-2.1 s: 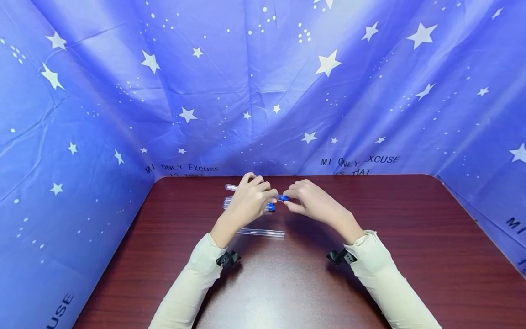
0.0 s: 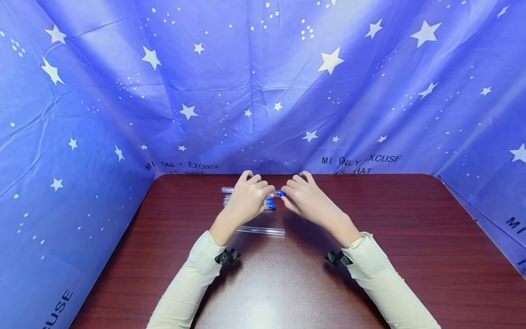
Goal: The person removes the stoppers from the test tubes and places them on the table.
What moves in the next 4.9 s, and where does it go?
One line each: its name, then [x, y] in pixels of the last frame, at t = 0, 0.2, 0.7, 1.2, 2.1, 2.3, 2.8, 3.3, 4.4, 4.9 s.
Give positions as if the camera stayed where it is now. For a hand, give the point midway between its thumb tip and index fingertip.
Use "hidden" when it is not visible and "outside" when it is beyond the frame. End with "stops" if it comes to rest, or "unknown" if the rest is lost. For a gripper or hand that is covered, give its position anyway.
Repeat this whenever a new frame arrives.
clear test tube: [251, 191] [251, 191] [253, 190] [252, 190] [253, 190] [254, 190] [253, 190] [254, 193] [254, 212] [254, 214]
blue stopper: [280, 193] [281, 193] [284, 191] [284, 191] [284, 192] [285, 191] [290, 184] [292, 181] [305, 196] [307, 196]
left hand: [280, 193] [280, 192] [282, 189] [280, 191] [281, 191] [282, 190] [283, 188] [284, 191] [283, 213] [282, 215]
right hand: [291, 195] [290, 194] [293, 192] [292, 193] [294, 193] [294, 192] [299, 184] [303, 182] [317, 196] [319, 197]

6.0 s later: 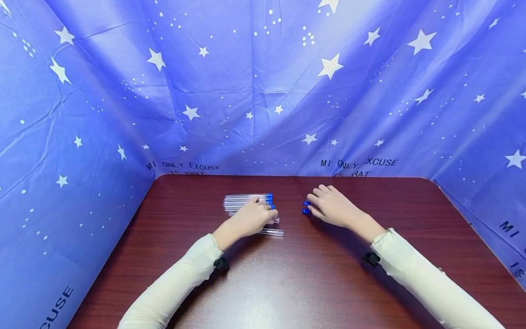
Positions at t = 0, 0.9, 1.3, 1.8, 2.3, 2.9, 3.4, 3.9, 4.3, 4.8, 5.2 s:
blue stopper: [307, 204] [308, 215] stops
left hand: [280, 222] [281, 225] [280, 226] [281, 227] [282, 225] [284, 225] [284, 224] [282, 222] [278, 213] [270, 203] [267, 205]
right hand: [317, 206] [319, 217] [319, 218] [318, 220] [318, 219] [317, 219] [316, 218] [314, 218] [305, 213] [291, 205] [286, 205]

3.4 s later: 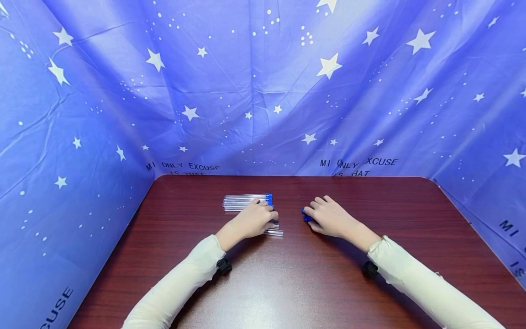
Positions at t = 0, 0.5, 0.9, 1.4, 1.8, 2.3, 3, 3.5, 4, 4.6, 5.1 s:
left hand: [284, 225] [282, 222] [278, 213] [270, 203] [266, 205] [265, 206] [265, 208] [266, 210] [267, 213] [267, 212] [270, 202]
right hand: [315, 218] [313, 218] [304, 213] [290, 205] [285, 205] [283, 209] [282, 210] [282, 213] [281, 214] [283, 213] [285, 204]

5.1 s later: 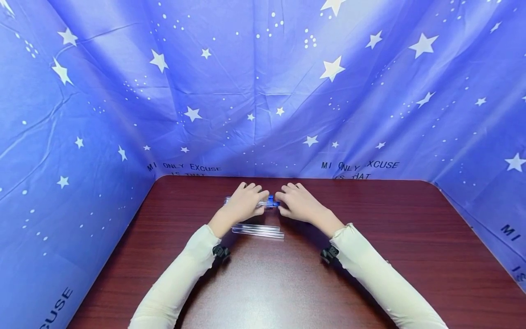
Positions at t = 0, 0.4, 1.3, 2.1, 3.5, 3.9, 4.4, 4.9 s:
clear test tube: [250, 203] [253, 195] [258, 189] stops
blue stopper: [275, 204] [280, 196] [287, 190] [289, 190] [291, 196] [290, 197] [291, 196] [290, 190]
left hand: [272, 203] [274, 197] [279, 192] [283, 192] [285, 199] [286, 199] [285, 197] [286, 193]
right hand: [286, 206] [290, 198] [297, 193] [300, 194] [299, 200] [301, 202] [301, 201] [298, 193]

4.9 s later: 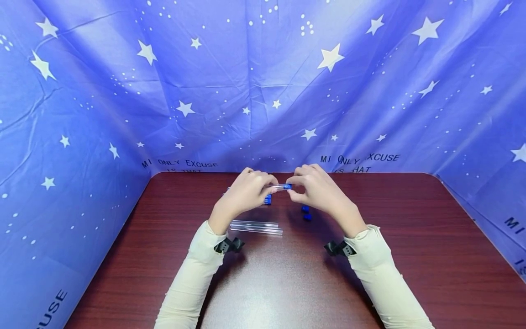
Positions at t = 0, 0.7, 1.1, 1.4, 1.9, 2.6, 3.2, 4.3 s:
right hand: [296, 189] [297, 197] [297, 201] [296, 199] [296, 199] [296, 197] stops

